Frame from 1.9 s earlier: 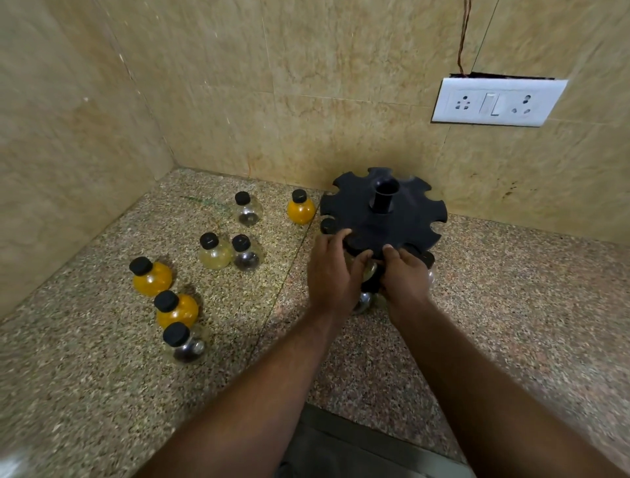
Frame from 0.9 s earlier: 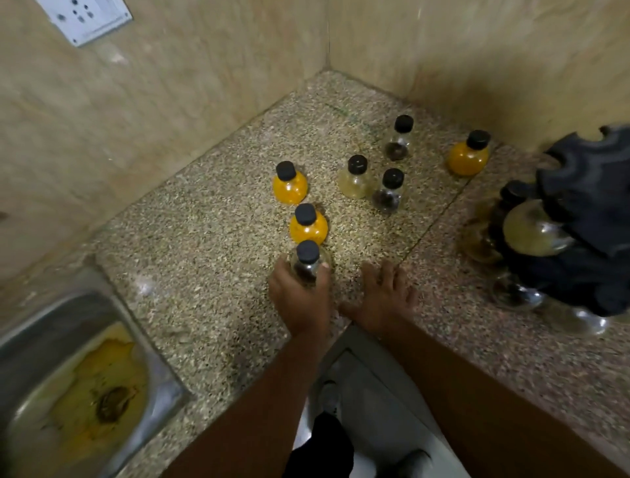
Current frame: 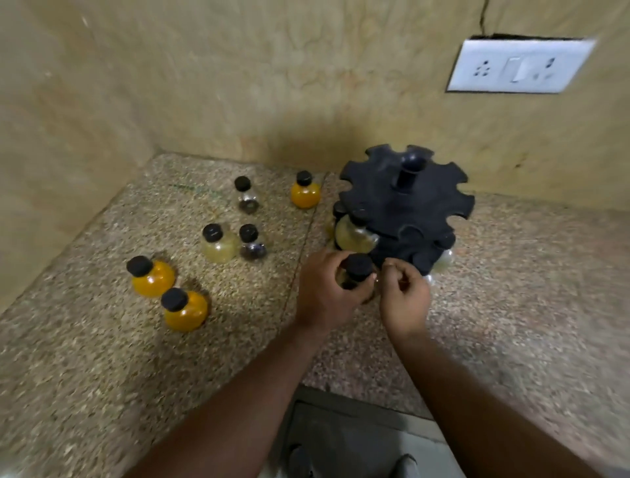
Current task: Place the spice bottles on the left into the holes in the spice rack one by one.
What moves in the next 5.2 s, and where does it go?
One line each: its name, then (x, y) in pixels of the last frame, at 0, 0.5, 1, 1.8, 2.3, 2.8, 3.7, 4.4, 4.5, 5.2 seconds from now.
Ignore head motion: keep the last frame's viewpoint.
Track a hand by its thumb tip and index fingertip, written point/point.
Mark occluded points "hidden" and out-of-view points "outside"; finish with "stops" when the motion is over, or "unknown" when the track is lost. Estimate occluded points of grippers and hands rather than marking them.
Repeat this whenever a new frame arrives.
clear bottle of dark spice: (356, 273) (413, 251) (403, 242) (354, 225) stops
orange spice bottle: (184, 309) (184, 309) (184, 309) (184, 309) (184, 309) (190, 304) (362, 280) (414, 255) (410, 252) (355, 222)
left hand: (371, 276)/(352, 259) (431, 247)/(406, 224) (419, 235)/(391, 214) (293, 279)/(284, 279) (198, 317)/(156, 330) (196, 295)/(177, 290) (377, 275)/(355, 251) (432, 241)/(407, 217) (424, 243)/(399, 219) (341, 216)/(332, 208)
right hand: (389, 266)/(384, 263) (448, 225)/(432, 240) (427, 228)/(419, 233) (330, 283)/(328, 293) (231, 338)/(251, 296) (225, 343)/(243, 294) (402, 245)/(391, 251) (432, 227)/(425, 230) (431, 226)/(426, 231) (377, 237)/(365, 252)

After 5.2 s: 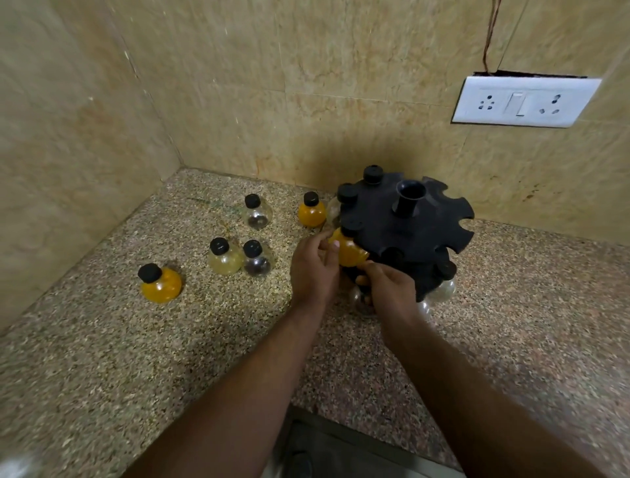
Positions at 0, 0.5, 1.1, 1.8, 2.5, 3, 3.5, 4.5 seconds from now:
clear bottle of dark spice: (256, 258) (256, 258) (256, 256) (284, 269) (384, 280) (398, 272) (362, 248) (350, 228)
left hand: (335, 240)/(328, 231) (262, 264)/(244, 259) (257, 253)/(246, 240) (296, 269)/(280, 255) (395, 272)/(377, 249) (406, 260)/(385, 237) (352, 239)/(334, 222) (295, 213)/(287, 200)
right hand: (369, 263)/(357, 277) (277, 297)/(286, 282) (249, 324)/(276, 280) (314, 279)/(321, 267) (417, 253)/(408, 259) (419, 255)/(412, 261) (372, 273)/(359, 279) (277, 263)/(300, 242)

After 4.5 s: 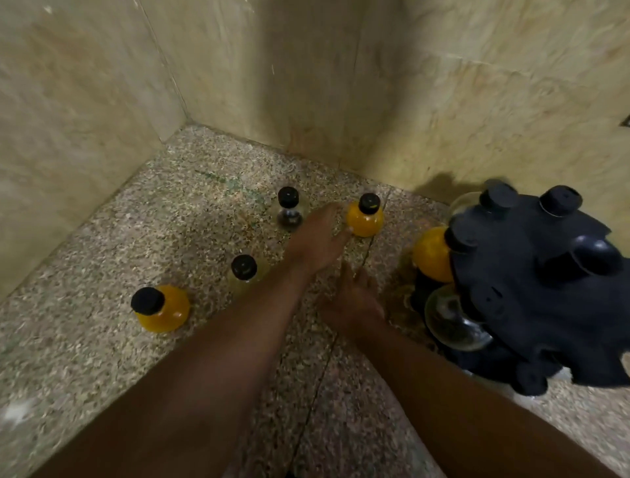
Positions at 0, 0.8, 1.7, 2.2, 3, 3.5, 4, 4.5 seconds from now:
black revolving spice rack: (546, 286) (546, 286) (546, 286) (528, 270) (518, 264) (517, 281) stops
orange spice bottle: (365, 216) (362, 218) (409, 361) (554, 424) (524, 370) (466, 317) stops
left hand: (351, 227)/(338, 203) (367, 214)/(361, 191) (431, 372)/(409, 335) (589, 437)/(560, 374) (547, 360)/(518, 310) (383, 329)/(355, 301) (280, 300)/(229, 292) (265, 268)/(240, 254)
right hand: (319, 292)/(348, 261) (314, 280)/(347, 254) (455, 398)/(447, 411) (612, 383)/(588, 390) (580, 362)/(554, 371) (419, 361)/(400, 368) (306, 331)/(319, 301) (267, 321)/(296, 274)

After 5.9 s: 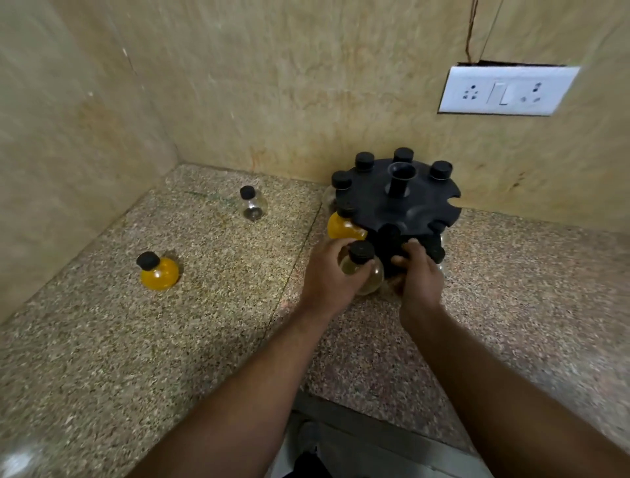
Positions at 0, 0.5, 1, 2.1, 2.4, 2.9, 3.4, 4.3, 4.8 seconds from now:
black revolving spice rack: (396, 205) (395, 201) (399, 203) (417, 220) (417, 220) (417, 220) (417, 220) (397, 201) (396, 199)
pale yellow spice bottle: (362, 269) (387, 246) (371, 243) (339, 210) stops
clear bottle of dark spice: (251, 203) (251, 203) (251, 203) (251, 203) (254, 204) (253, 201) (270, 206) (357, 253) (388, 247)
left hand: (374, 263)/(356, 243) (400, 242)/(385, 214) (376, 229)/(362, 207) (248, 201)/(229, 194) (256, 195)/(246, 187) (258, 190)/(246, 186) (276, 199)/(261, 189) (367, 244)/(350, 224) (398, 238)/(383, 215)
right hand: (411, 244)/(398, 253) (415, 225)/(407, 230) (397, 228)/(385, 231) (260, 235)/(274, 227) (250, 243)/(271, 221) (254, 240)/(271, 219) (268, 239)/(277, 229) (400, 231)/(394, 235) (416, 227)/(412, 232)

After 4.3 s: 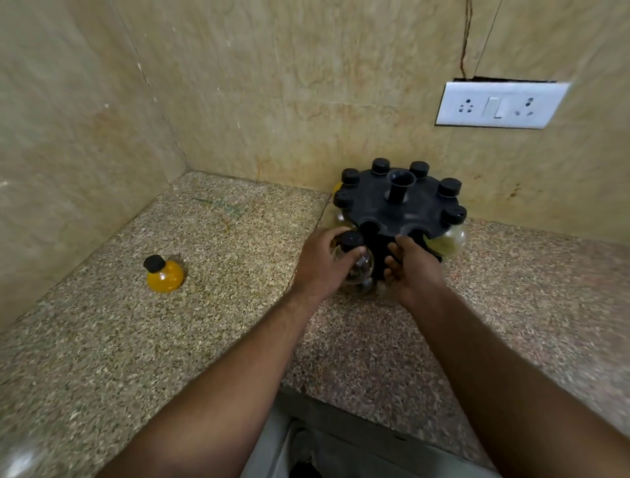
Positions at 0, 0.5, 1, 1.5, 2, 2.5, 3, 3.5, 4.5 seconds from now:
black revolving spice rack: (396, 209) (395, 207) (399, 210) (403, 216) (382, 233) (382, 233) (382, 233) (382, 233) (396, 211)
clear bottle of dark spice: (354, 258) (384, 253) (384, 250) (346, 217) stops
orange spice bottle: (163, 274) (163, 274) (163, 274) (163, 274) (163, 274) (163, 274) (173, 268) (223, 253) (376, 268)
left hand: (363, 250)/(348, 230) (393, 244)/(380, 222) (391, 235)/(373, 216) (331, 233)/(322, 220) (216, 270)/(223, 277) (171, 276)/(135, 285) (175, 258)/(158, 257) (225, 242)/(209, 236) (392, 259)/(374, 239)
right hand: (395, 238)/(390, 241) (410, 234)/(406, 239) (403, 236)/(400, 242) (342, 248)/(331, 263) (242, 270)/(244, 268) (194, 300)/(212, 270) (194, 297)/(208, 265) (237, 261)/(252, 245) (416, 245)/(405, 253)

